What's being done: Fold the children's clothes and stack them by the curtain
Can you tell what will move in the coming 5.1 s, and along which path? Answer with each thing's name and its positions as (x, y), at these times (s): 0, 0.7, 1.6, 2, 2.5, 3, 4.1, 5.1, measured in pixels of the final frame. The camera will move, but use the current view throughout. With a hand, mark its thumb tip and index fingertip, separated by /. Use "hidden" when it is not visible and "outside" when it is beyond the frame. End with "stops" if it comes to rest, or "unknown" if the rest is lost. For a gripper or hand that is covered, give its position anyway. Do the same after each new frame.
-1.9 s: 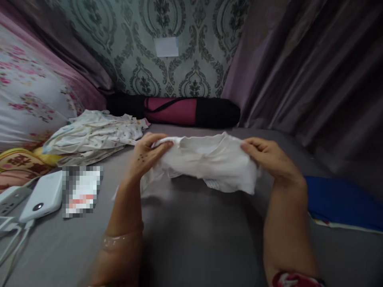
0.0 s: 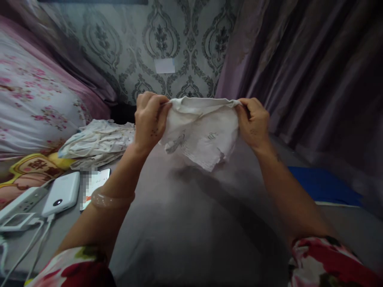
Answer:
white baby shirt with bear print: (202, 132) (202, 132) (201, 139) (200, 141) (199, 142) (199, 200) (193, 177) (192, 176)
left hand: (171, 107)/(171, 108) (176, 98)/(173, 100) (173, 111)/(175, 112) (162, 110)/(165, 109) (158, 114)/(161, 107) (164, 129)/(164, 131) (179, 145)/(178, 147) (180, 144)/(178, 145)
right hand: (234, 106)/(228, 108) (229, 99)/(226, 105) (229, 104)/(223, 106) (223, 108)/(220, 104) (242, 117)/(236, 110) (236, 135)/(229, 136) (209, 147)/(209, 147) (205, 145)/(205, 146)

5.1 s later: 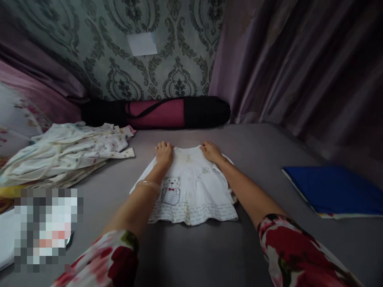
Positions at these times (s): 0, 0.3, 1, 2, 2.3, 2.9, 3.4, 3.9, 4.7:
left hand: (172, 147)/(170, 148) (171, 146)/(172, 149) (213, 158)/(215, 154) (218, 160)/(215, 153) (217, 160)/(215, 153) (217, 160)/(215, 152) (218, 160)/(214, 152) (221, 161)/(218, 155) (223, 160)/(217, 151)

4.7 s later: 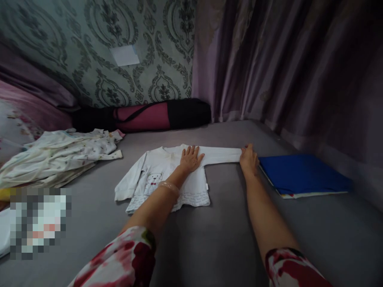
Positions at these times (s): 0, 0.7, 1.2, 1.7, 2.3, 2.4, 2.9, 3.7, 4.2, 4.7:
left hand: (203, 155)/(199, 148) (203, 156)/(196, 148) (148, 171)/(146, 162) (144, 177)/(142, 170) (135, 181)/(137, 175) (135, 181)/(138, 176) (133, 184)/(138, 178) (98, 167)/(100, 167) (98, 170)/(96, 178) (94, 168)/(97, 173)
right hand: (244, 149)/(245, 147) (211, 153)/(211, 148) (208, 156)/(209, 150) (176, 154)/(182, 147) (163, 155)/(162, 151) (155, 158)/(154, 154) (144, 160)/(148, 152) (146, 160)/(149, 153) unknown

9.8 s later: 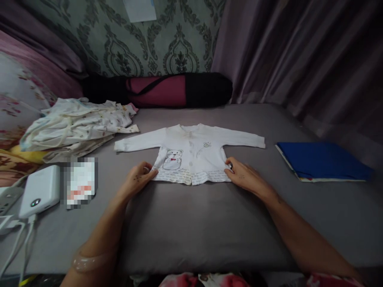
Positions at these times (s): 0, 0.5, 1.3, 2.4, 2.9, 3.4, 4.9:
left hand: (159, 170)/(153, 172) (179, 178)/(176, 172) (189, 178)/(190, 179) (193, 193)/(201, 180) (190, 194)/(199, 181) (187, 187)/(193, 181) (157, 171)/(153, 176)
right hand: (228, 169)/(226, 165) (207, 182)/(197, 176) (205, 163)/(202, 165) (194, 146)/(196, 136) (194, 136)/(196, 128) (202, 179)/(194, 165) (162, 140)/(171, 132)

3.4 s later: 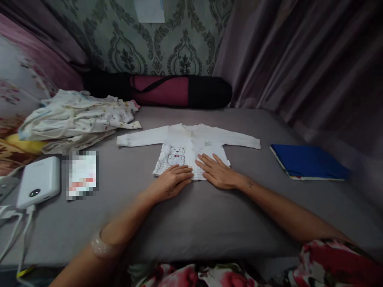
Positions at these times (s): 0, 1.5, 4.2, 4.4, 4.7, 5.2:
left hand: (190, 182)/(196, 176) (160, 166)/(156, 171) (219, 141)/(216, 132) (222, 142)/(218, 131) (224, 144)/(220, 130) (214, 130)/(209, 126)
right hand: (203, 174)/(195, 162) (165, 137)/(173, 130) unknown

